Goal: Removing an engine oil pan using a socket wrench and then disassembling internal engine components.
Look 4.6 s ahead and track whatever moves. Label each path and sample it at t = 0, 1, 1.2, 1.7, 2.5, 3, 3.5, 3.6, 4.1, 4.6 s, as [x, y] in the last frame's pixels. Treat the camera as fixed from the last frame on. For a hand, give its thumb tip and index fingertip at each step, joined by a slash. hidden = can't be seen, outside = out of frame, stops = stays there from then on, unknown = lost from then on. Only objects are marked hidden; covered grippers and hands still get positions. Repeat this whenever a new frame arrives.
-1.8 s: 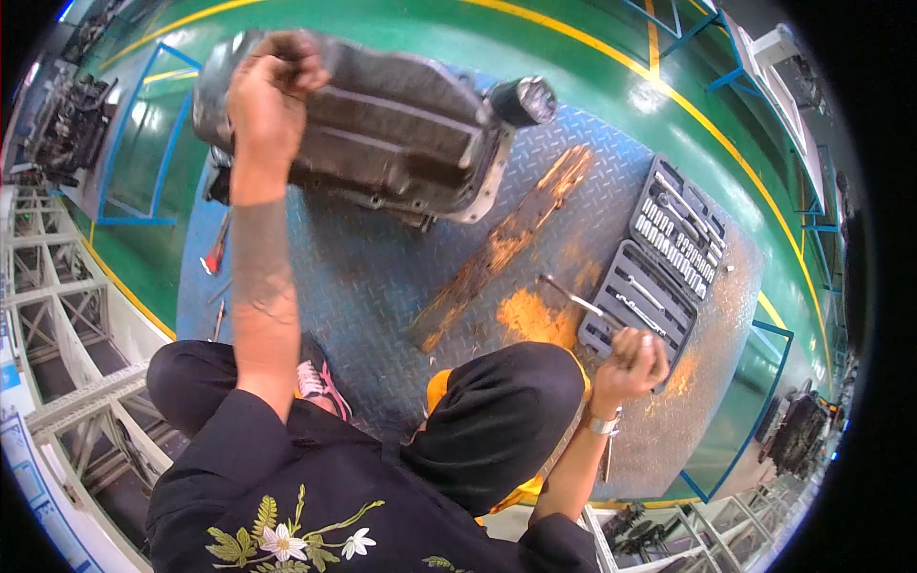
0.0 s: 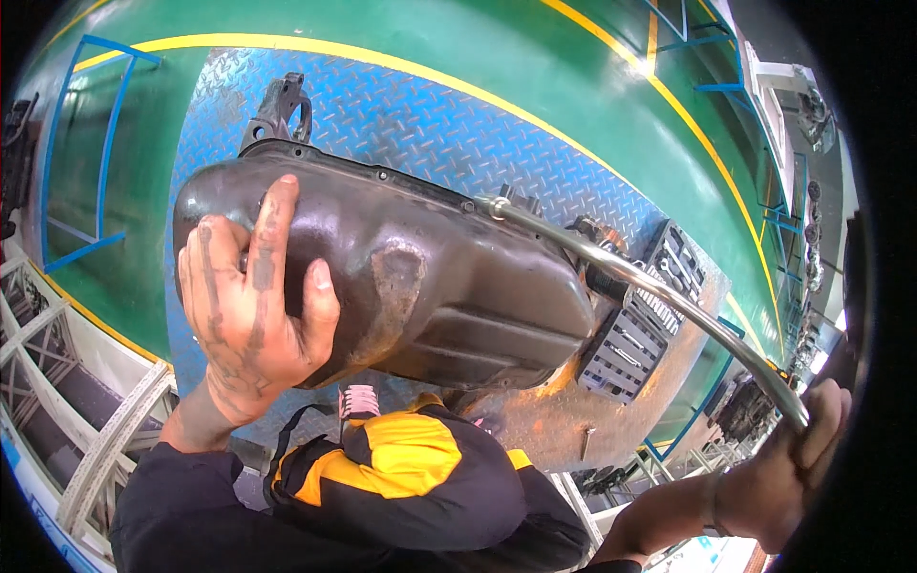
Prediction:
chrome speed handle socket wrench: hidden [674, 502] [660, 431] [610, 301] [641, 260] [657, 237] [719, 252] [571, 261] [529, 236] [541, 92]
left hand: [298, 266]/[284, 180] [459, 284]/[437, 180] [675, 231]/[663, 168] [728, 202]/[649, 216] [626, 214]/[587, 237] [610, 222]/[578, 234] [639, 213]/[627, 209] [653, 176]/[627, 161] [691, 165]/[662, 130] [648, 37]/[599, 28]

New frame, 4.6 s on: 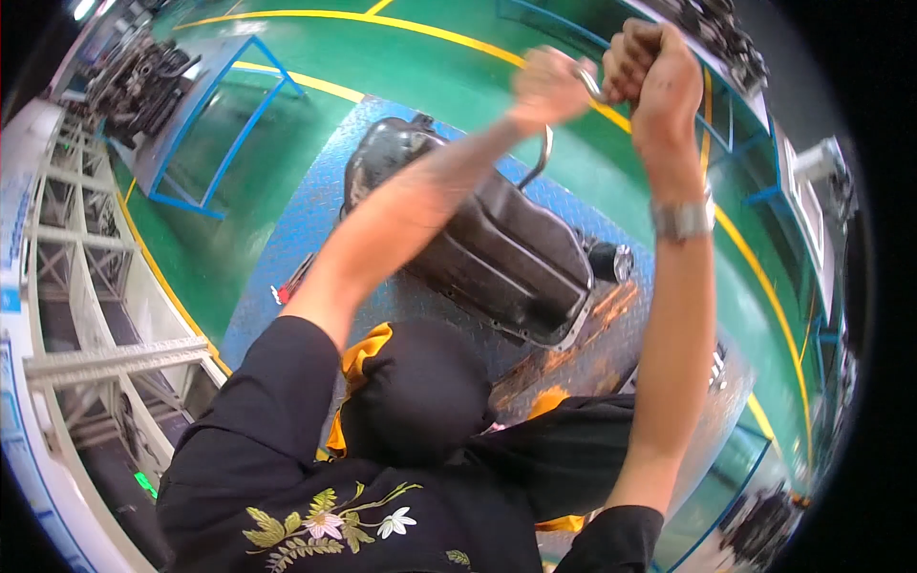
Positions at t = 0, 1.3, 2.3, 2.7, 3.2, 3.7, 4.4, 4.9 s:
chrome speed handle socket wrench: [556, 122] hidden [625, 183] [554, 134] [703, 170] [739, 380] [736, 425] [709, 426]
left hand: [622, 109]/[602, 110] [494, 211]/[490, 182] [492, 194]/[487, 168] [492, 194]/[487, 169] [537, 187]/[525, 169] [527, 188]/[521, 185] [468, 145]/[463, 144] [427, 164]/[421, 162]

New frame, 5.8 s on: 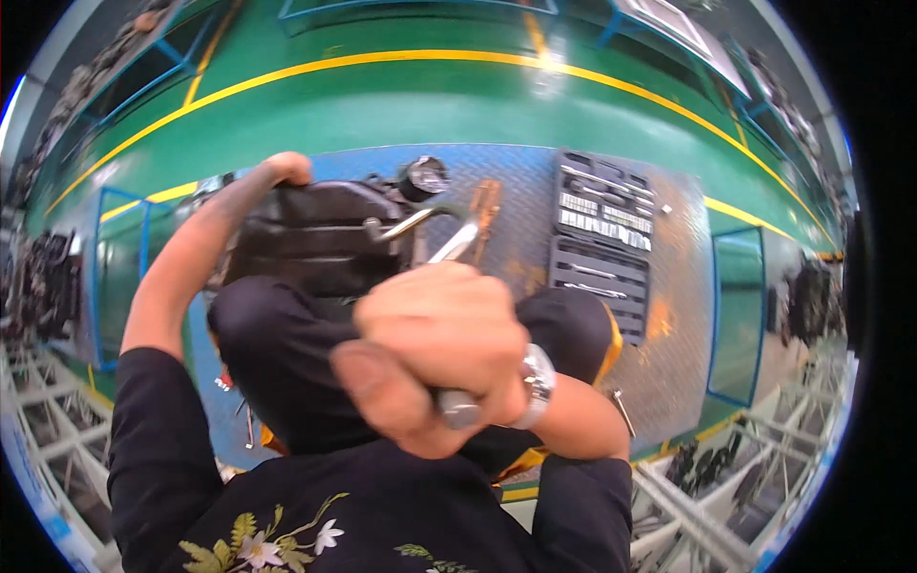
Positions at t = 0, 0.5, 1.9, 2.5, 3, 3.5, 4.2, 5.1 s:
black engine oil pan: [308, 232] [308, 232] [308, 232] [308, 232] [308, 232] [308, 232] [308, 232] [260, 234]
chrome speed handle socket wrench: [456, 218] [417, 227] [461, 253] [496, 251] [478, 254] [488, 262] [363, 258] [392, 237]
left hand: [286, 180]/[282, 183] [287, 180]/[282, 180] [280, 172]/[275, 175] [284, 172]/[282, 173] [281, 170]/[271, 171] [270, 176]/[252, 180] [127, 271]/[127, 278] [193, 294]/[196, 299]
right hand: [330, 360]/[391, 382] [320, 380]/[376, 398] [318, 377]/[380, 395] [309, 363]/[373, 364] [301, 371]/[359, 370] [308, 373]/[371, 372] [517, 371]/[539, 386] [650, 130]/[607, 259]

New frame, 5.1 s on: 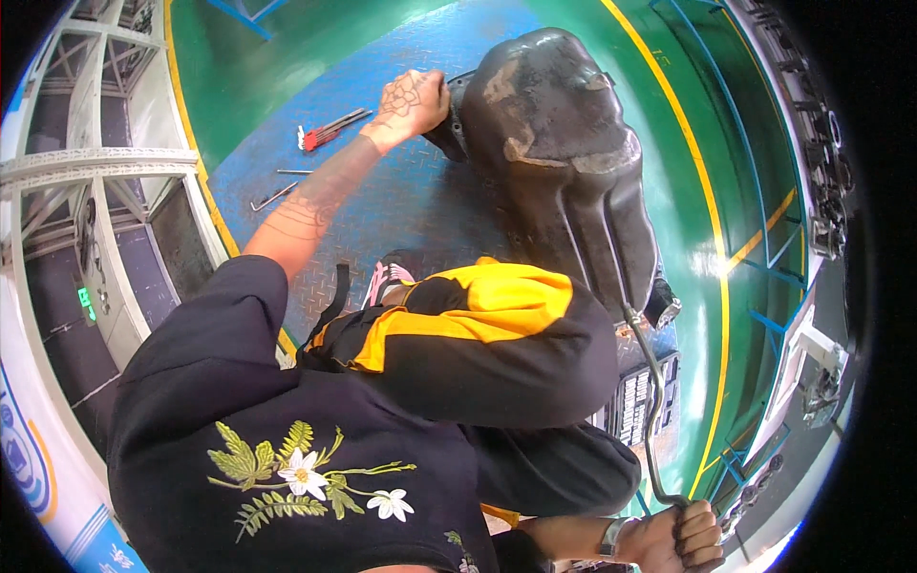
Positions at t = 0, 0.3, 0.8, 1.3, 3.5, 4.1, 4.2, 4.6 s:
black engine oil pan: [562, 158] [575, 171] [561, 183] [601, 193] [568, 418] [548, 363] [552, 359] [564, 356]
chrome speed handle socket wrench: [656, 401] [665, 422] [632, 469] [579, 458] [452, 407] [478, 406] [482, 406] [500, 405]
left hand: [448, 84]/[438, 86] [454, 92]/[446, 89] [430, 69]/[430, 83] outside/[452, 10] [537, 457]/[555, 461] [548, 431]/[544, 415] [552, 424]/[548, 405] [598, 427]/[598, 422]
right hand: [714, 570]/[683, 563] outside [677, 559]/[652, 562] [594, 438]/[574, 437] [451, 434]/[451, 415] [500, 436]/[501, 421] [504, 420]/[505, 412] [509, 383]/[504, 374]

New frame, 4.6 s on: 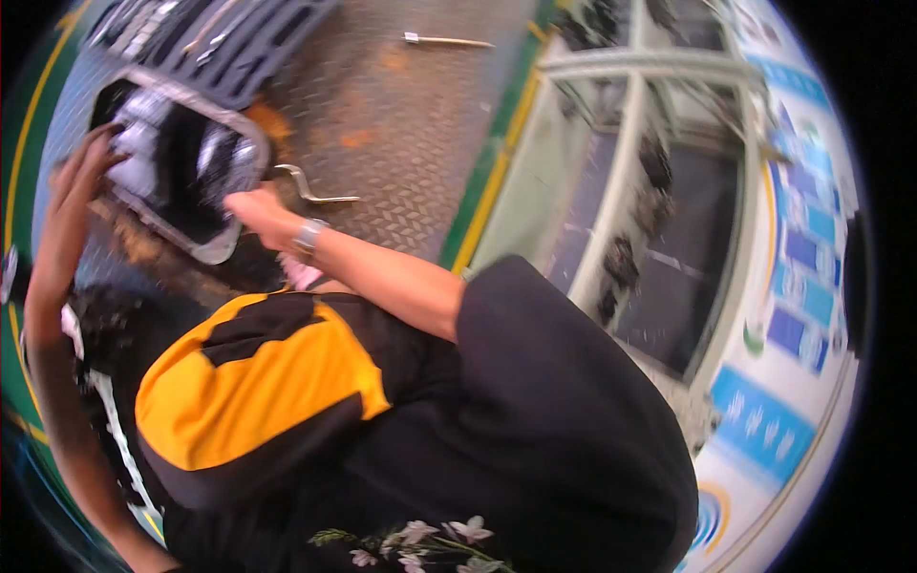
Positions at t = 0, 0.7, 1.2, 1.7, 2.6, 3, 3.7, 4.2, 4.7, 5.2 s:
black engine oil pan: [178, 162] [471, 72] [554, 141] [595, 234] [491, 253] [500, 269] [495, 263] [499, 271] [528, 210] [561, 174]
left hand: [121, 132]/[144, 107] [127, 288]/[169, 227] [156, 346]/[185, 307] [161, 274]/[193, 279] [160, 169]/[180, 179] [273, 10]/[248, 43] outside [480, 126]/[490, 114] [490, 132]/[502, 113] [494, 135]/[508, 115]
right hand: [253, 191]/[253, 198] [533, 180]/[533, 177] [535, 209]/[525, 205] [565, 264]/[563, 262] [470, 285]/[465, 280] [477, 282]/[475, 272] [494, 262]/[480, 260] [479, 273]/[475, 267] [509, 230]/[501, 223] [548, 207]/[540, 200]

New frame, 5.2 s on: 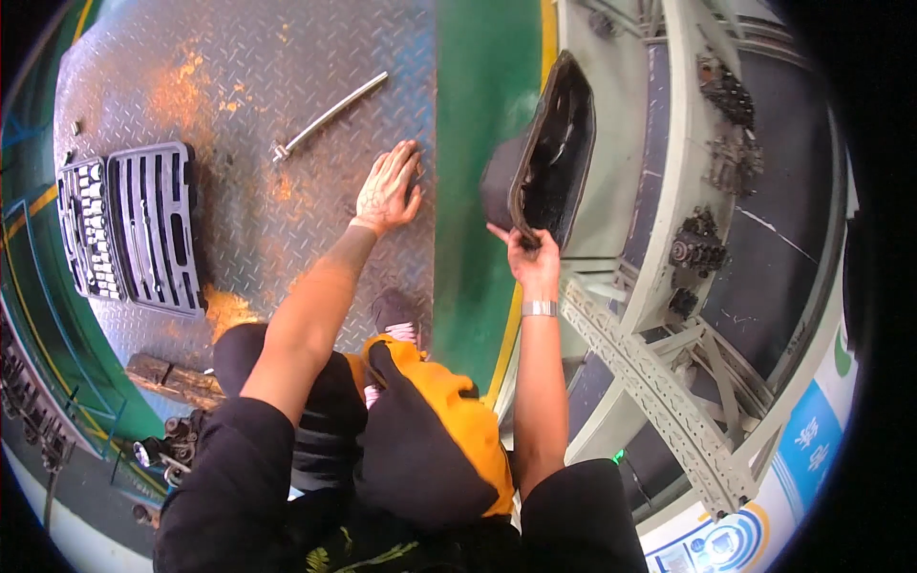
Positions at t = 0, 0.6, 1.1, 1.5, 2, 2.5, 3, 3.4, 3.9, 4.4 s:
black engine oil pan: [545, 155] [592, 214] [587, 250] [593, 241] [602, 259] hidden hidden hidden hidden hidden
chrome speed handle socket wrench: [256, 335] [256, 335] [256, 335] [256, 335] [256, 335] [256, 335] [256, 335] [223, 331] [231, 335] [293, 363]
left hand: [410, 187]/[414, 151] [398, 176]/[398, 145] [367, 182]/[351, 150] [338, 183]/[322, 160] [310, 234]/[306, 220] [355, 455]/[349, 450] [237, 531]/[236, 537] [194, 536]/[197, 537] [214, 541]/[214, 548] [207, 525]/[204, 529]
right hand: [528, 227]/[517, 219] [580, 251]/[569, 237] [575, 255]/[574, 248] [572, 242]/[567, 239] [522, 228]/[525, 218] [331, 335]/[320, 324] [300, 328]/[286, 324] [305, 335]/[288, 326] [297, 339]/[297, 329] [340, 362]/[347, 350]

